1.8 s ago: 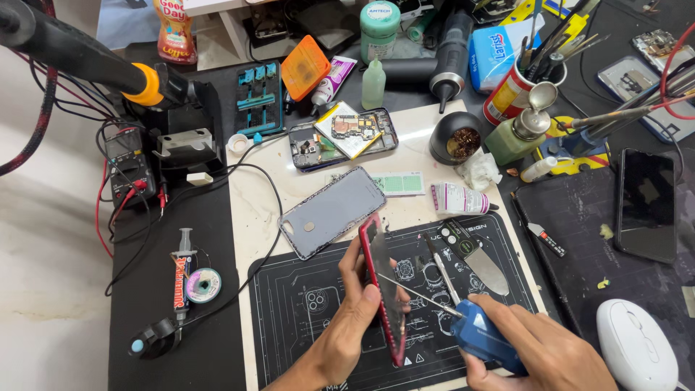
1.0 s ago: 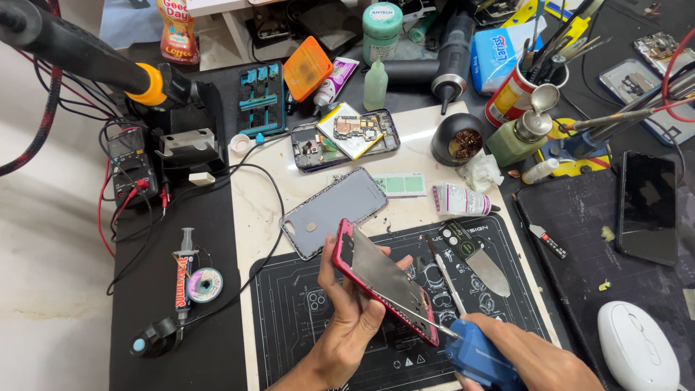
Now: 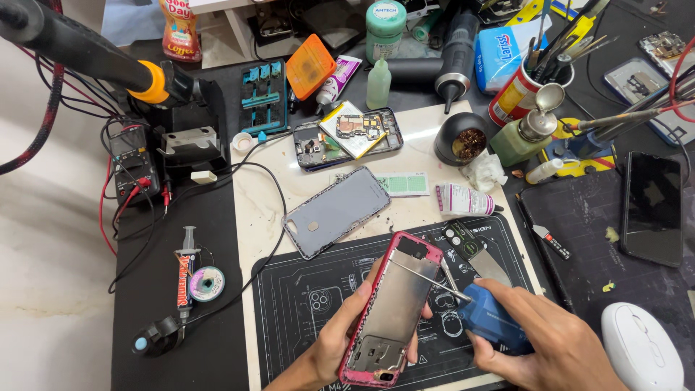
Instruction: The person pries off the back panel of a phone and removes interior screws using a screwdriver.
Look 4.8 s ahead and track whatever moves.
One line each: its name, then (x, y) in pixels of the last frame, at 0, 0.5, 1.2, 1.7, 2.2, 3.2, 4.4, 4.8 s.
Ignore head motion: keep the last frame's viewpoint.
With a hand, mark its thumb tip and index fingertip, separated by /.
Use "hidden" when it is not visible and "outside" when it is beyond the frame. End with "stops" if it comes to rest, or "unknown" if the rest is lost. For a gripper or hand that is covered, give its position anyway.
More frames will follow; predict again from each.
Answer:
red phone frame: (392, 310) (391, 309) (392, 305) (406, 324) (424, 339) (400, 270) (397, 269) (399, 276)
blue electric screwdriver tool: (494, 319) (489, 326) (495, 323) (510, 323) (484, 343) (499, 307) (494, 308) (490, 311)
left hand: (365, 281)/(409, 255) (365, 280)/(409, 254) (364, 276)/(406, 250) (396, 299)/(442, 276) (426, 347)/(438, 307) (393, 289)/(395, 247) (390, 294)/(385, 248) (388, 296)/(389, 253)
right hand: (474, 341)/(483, 283) (470, 347)/(474, 289) (476, 350)/(479, 292) (496, 347)/(483, 291) (474, 348)/(456, 309) (477, 323)/(493, 272) (473, 325)/(489, 278) (469, 330)/(484, 281)

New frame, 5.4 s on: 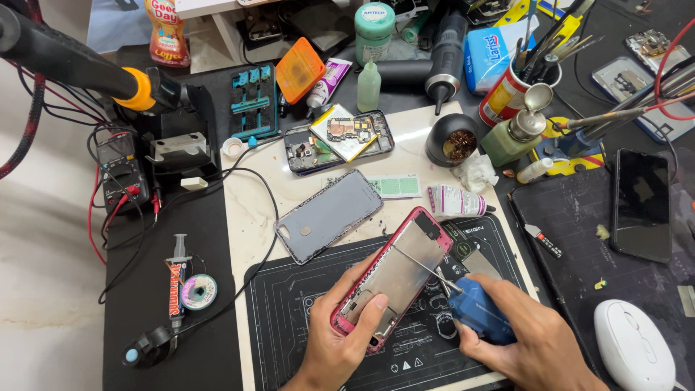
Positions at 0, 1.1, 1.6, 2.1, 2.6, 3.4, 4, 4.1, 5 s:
red phone frame: (393, 279) (416, 292) (418, 294) (403, 299) (409, 313) (412, 326) (419, 317) stops
blue electric screwdriver tool: (482, 311) (515, 341) (524, 339) (502, 337) (484, 335) (505, 341) (512, 328) stops
left hand: (382, 299)/(381, 255) (394, 339)/(410, 272) (425, 339)/(424, 240) (419, 322)/(414, 243) (398, 370)/(406, 266) (384, 302)/(417, 270) (390, 287)/(442, 284) (393, 285)/(451, 298) (389, 290)/(425, 268)
right hand: (462, 330)/(476, 282) (506, 369)/(490, 306) (511, 368)/(502, 302) (485, 355)/(488, 298) (470, 359)/(466, 297) (488, 361)/(487, 304) (497, 352)/(498, 297) stops

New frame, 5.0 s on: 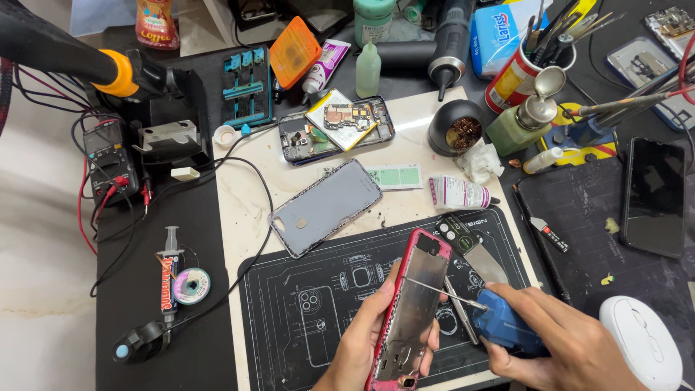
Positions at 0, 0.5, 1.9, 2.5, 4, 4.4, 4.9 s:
left hand: (382, 283)/(420, 260) (383, 278)/(437, 279) (383, 273)/(448, 278) (385, 276)/(440, 275) (374, 275)/(415, 254) (375, 272)/(420, 256) (374, 274)/(410, 249)
right hand: (493, 344)/(495, 290) (494, 346)/(495, 290) (490, 354)/(482, 296) (491, 355)/(482, 296) (496, 349)/(492, 293) stops

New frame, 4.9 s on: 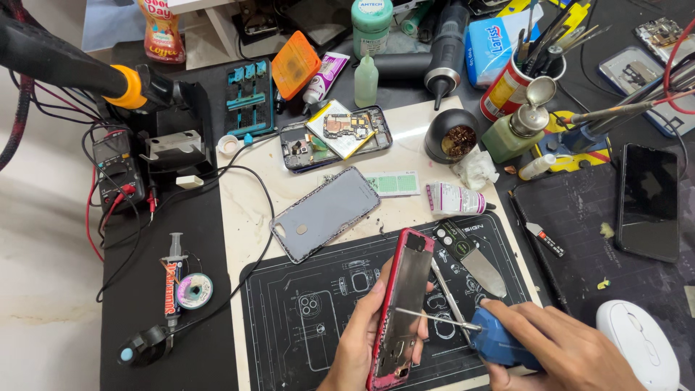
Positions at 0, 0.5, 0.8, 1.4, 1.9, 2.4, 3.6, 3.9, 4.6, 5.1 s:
red phone frame: (402, 308) (409, 311) (405, 310) (402, 307) (399, 309) (401, 309) (459, 348) (457, 335) (468, 336) (481, 323)
blue electric screwdriver tool: (504, 340) (499, 340) (499, 337) (499, 339) (498, 345) (509, 347) (508, 352) (505, 338) (525, 340) (550, 327)
left hand: (374, 281)/(410, 256) (379, 280)/(428, 262) (376, 280)/(421, 258) (373, 280)/(413, 256) (372, 278)/(423, 267) (372, 276)/(430, 271) (424, 262)/(424, 263) (367, 214)/(372, 215) (401, 234)/(377, 245) (454, 261)/(446, 270)
right hand: (492, 364)/(491, 304) (487, 362)/(481, 304) (491, 359)/(485, 302) (489, 360)/(484, 303) (486, 370)/(486, 310) (499, 374)/(486, 314) (497, 385)/(466, 331) (491, 366)/(478, 303) (503, 352)/(476, 318) (535, 331)/(490, 302)

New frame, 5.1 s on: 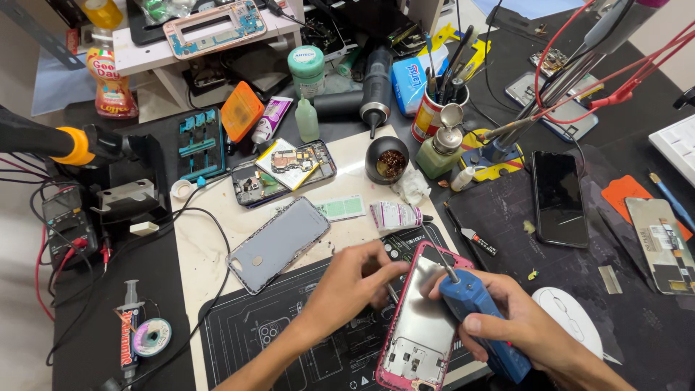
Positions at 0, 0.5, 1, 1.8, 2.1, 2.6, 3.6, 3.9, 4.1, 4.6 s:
red phone frame: (424, 320) (416, 327) (413, 328) (429, 332) (428, 319) (427, 320) (425, 323) (423, 313) (417, 308) (370, 261)
blue electric screwdriver tool: (480, 315) (467, 324) (460, 322) (475, 326) (477, 314) (477, 316) (476, 319) (482, 312) (487, 305) (476, 316)
left hand: (399, 268)/(395, 278) (389, 249)/(392, 241) (374, 238)/(377, 238) (295, 180)/(296, 185) (335, 215)/(325, 220) (308, 236)/(319, 232) (350, 249)/(344, 243) (383, 248)/(398, 264) (380, 244)/(442, 261) (341, 219)/(396, 238)
right hand: (465, 320)/(432, 301) (452, 339)/(427, 309) (441, 340)/(420, 315) (456, 343)/(436, 314) (455, 332)/(437, 299) (459, 334)/(437, 299) (453, 326)/(436, 299) (470, 322)/(446, 293) (479, 306)/(449, 280) (458, 342)/(452, 285)

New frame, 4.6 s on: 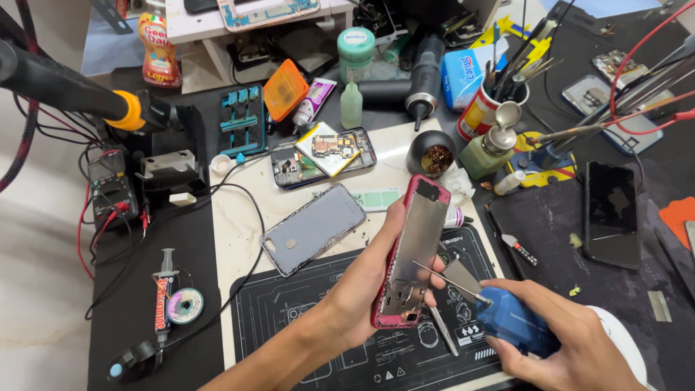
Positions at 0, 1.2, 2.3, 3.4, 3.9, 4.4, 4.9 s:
left hand: (389, 206)/(440, 232) (408, 215)/(424, 207) (404, 214)/(431, 217) (403, 214)/(422, 203) (392, 208)/(428, 221) (401, 208)/(435, 227) (410, 215)/(427, 206)

